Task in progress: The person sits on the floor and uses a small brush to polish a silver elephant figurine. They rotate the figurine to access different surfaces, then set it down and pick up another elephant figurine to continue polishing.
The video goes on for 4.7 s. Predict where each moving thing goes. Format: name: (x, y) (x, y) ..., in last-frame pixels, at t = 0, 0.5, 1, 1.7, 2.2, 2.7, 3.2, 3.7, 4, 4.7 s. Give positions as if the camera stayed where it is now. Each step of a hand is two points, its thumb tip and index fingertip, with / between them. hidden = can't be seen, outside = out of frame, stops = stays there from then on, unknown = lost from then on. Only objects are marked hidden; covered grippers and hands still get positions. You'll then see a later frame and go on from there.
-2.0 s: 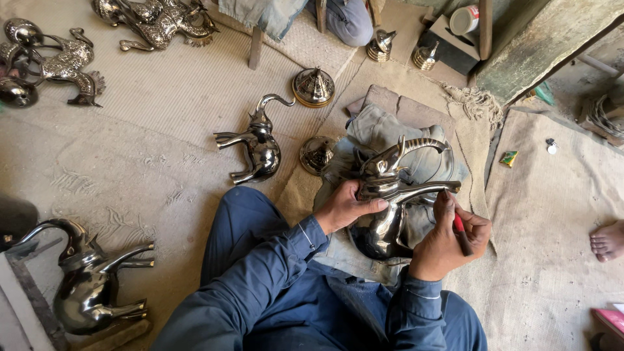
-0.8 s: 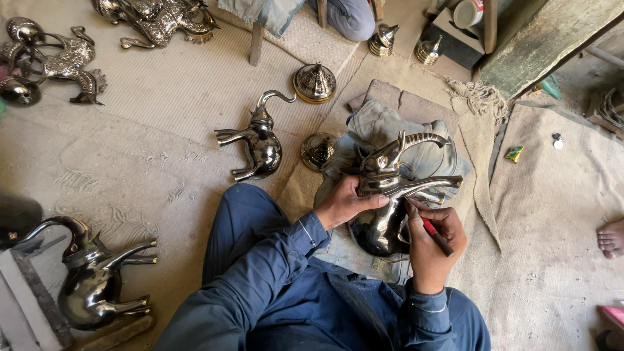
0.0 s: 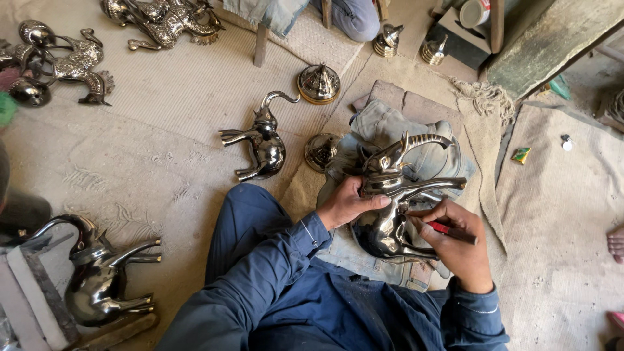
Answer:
thin metal hand tool with red grip: (440, 227) (438, 244) (433, 258) (443, 221) (433, 224) (434, 224) (439, 222) (436, 239) (435, 246) (430, 260)
right hand: (420, 225)/(422, 222) (418, 238)/(420, 238) (412, 249)/(414, 248) (430, 197)/(436, 207) (417, 204)/(422, 209) (412, 211)/(418, 211) (416, 221)/(420, 216) (413, 234)/(415, 231) (412, 239)/(413, 235) (408, 251)/(413, 250)

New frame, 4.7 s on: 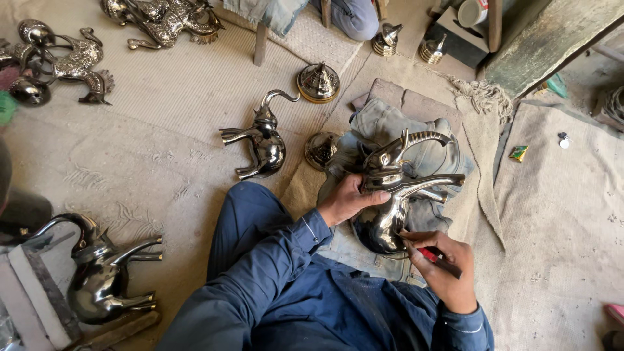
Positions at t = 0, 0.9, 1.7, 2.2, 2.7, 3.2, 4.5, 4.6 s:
shiny metal elephant figurine with ribbed trunk: (393, 197) (405, 195) stops
thin metal hand tool with red grip: (430, 255) (411, 267) (405, 260) (415, 255) (418, 244) (426, 249) (404, 254) (403, 254)
left hand: (385, 196)/(393, 186) (393, 198)/(393, 168) (380, 202)/(384, 176) stops
right hand: (408, 247)/(413, 246) (396, 249)/(401, 254) (393, 238)/(399, 245) (394, 249)/(396, 247) (400, 249)/(406, 247) (408, 261)/(412, 260) (387, 236)/(393, 243) (388, 238)/(394, 243)

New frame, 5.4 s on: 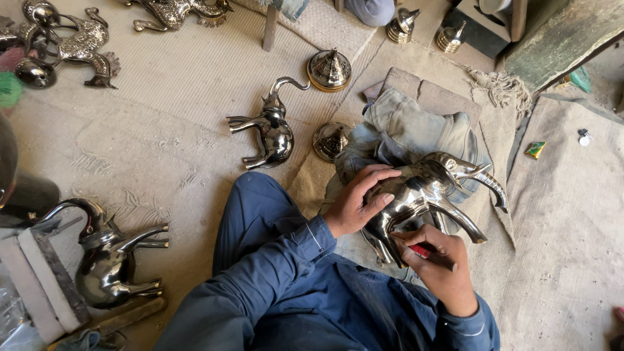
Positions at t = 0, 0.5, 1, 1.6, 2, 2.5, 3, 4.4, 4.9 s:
shiny metal elephant figurine with ribbed trunk: (416, 194) (415, 194) (414, 195) (418, 195) (417, 194) (418, 194) (418, 194) (415, 201) (379, 234)
thin metal hand tool with red grip: (421, 252) (425, 245) (433, 252) (431, 295) (432, 296) (417, 302) (418, 299) (412, 291) (452, 245)
left hand: (391, 198)/(397, 173) (395, 206)/(398, 174) (395, 206)/(397, 175) (395, 205)/(397, 175) (396, 205)/(398, 175) (395, 204)/(397, 174) (395, 203)/(397, 173) (478, 179)/(473, 173) (383, 227)/(363, 173)
right hand: (399, 247)/(405, 245) (409, 251)/(413, 248) (414, 265)/(420, 263) (420, 270)/(425, 275) (413, 273)/(417, 283) (404, 274)/(409, 285) (403, 271)/(408, 282) (402, 273)/(407, 280) (440, 240)/(445, 251)

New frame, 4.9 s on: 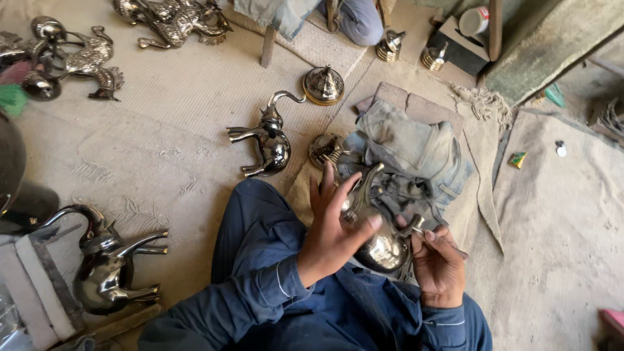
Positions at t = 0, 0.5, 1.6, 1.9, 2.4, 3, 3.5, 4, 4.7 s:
shiny metal elephant figurine with ribbed trunk: (372, 232) (360, 236) (375, 245) stops
thin metal hand tool with red grip: (441, 243) (458, 245) (456, 238) (455, 237) (454, 251) (452, 270) (448, 289) (437, 311) (453, 270)
left hand: (376, 222)/(357, 173) (332, 214)/(366, 197) (345, 256)/(374, 214) (343, 252)/(374, 214) (341, 253)/(373, 211) stops
right hand: (429, 239)/(434, 248) (450, 234)/(452, 236) (441, 226)/(446, 226) (436, 231)/(438, 231) (434, 247)/(432, 247) (431, 263)/(433, 264) (427, 279)/(431, 278) (420, 296)/(427, 296) (434, 261)/(438, 258)

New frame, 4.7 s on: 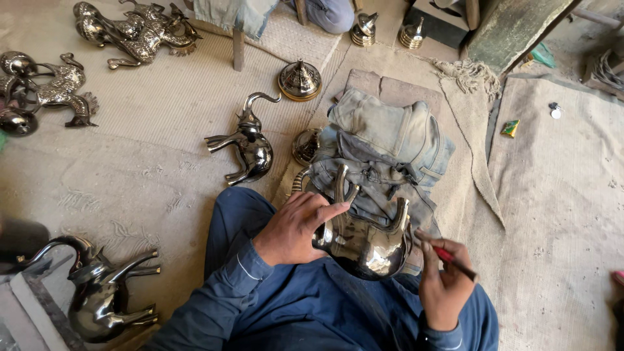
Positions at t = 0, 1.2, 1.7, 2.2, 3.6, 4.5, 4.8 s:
shiny metal elephant figurine with ribbed trunk: (358, 243) (357, 244) (357, 243) (356, 242) (357, 243) (356, 240) (358, 227)
thin metal hand tool with red grip: (445, 255) (439, 231) (441, 235) (443, 252) (434, 298) (448, 261) (465, 242)
left hand: (327, 249)/(348, 203) (324, 248)/(347, 204) (326, 250)/(347, 204) (328, 251)/(349, 204) (329, 250)/(348, 204) (337, 254)/(347, 202) (334, 247)/(334, 165)
right hand: (424, 248)/(428, 245) (420, 228)/(422, 226) (420, 235)/(420, 236) (420, 249)/(422, 249) (413, 287)/(419, 286) (434, 253)/(436, 251) (450, 234)/(447, 231)

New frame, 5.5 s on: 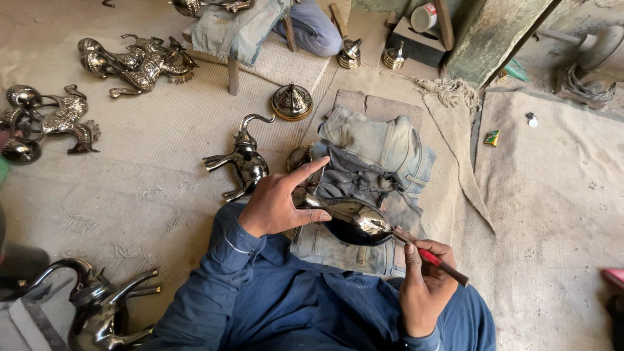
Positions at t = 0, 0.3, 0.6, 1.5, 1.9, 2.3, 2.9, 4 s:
shiny metal elephant figurine with ribbed trunk: (341, 215) (338, 223) (337, 227) (343, 212) (345, 208) (347, 203) (357, 178) (355, 168)
thin metal hand tool with red grip: (429, 257) (429, 273) (422, 281) (431, 254) (433, 254) (433, 251) (430, 232) (414, 232)
left hand: (329, 220)/(326, 157) (326, 233)/(321, 165) (323, 238)/(319, 169) (330, 210)/(327, 154) (338, 198)/(332, 151) (339, 182)/(333, 145) (344, 135)/(337, 133) (336, 124)/(331, 134)
right hand: (412, 247)/(419, 246) (410, 257)/(417, 257) (405, 263)/(414, 264) (412, 245)/(418, 244) (414, 242)/(423, 242) (414, 238)/(423, 239) (412, 220)/(421, 220) (398, 222)/(405, 222)

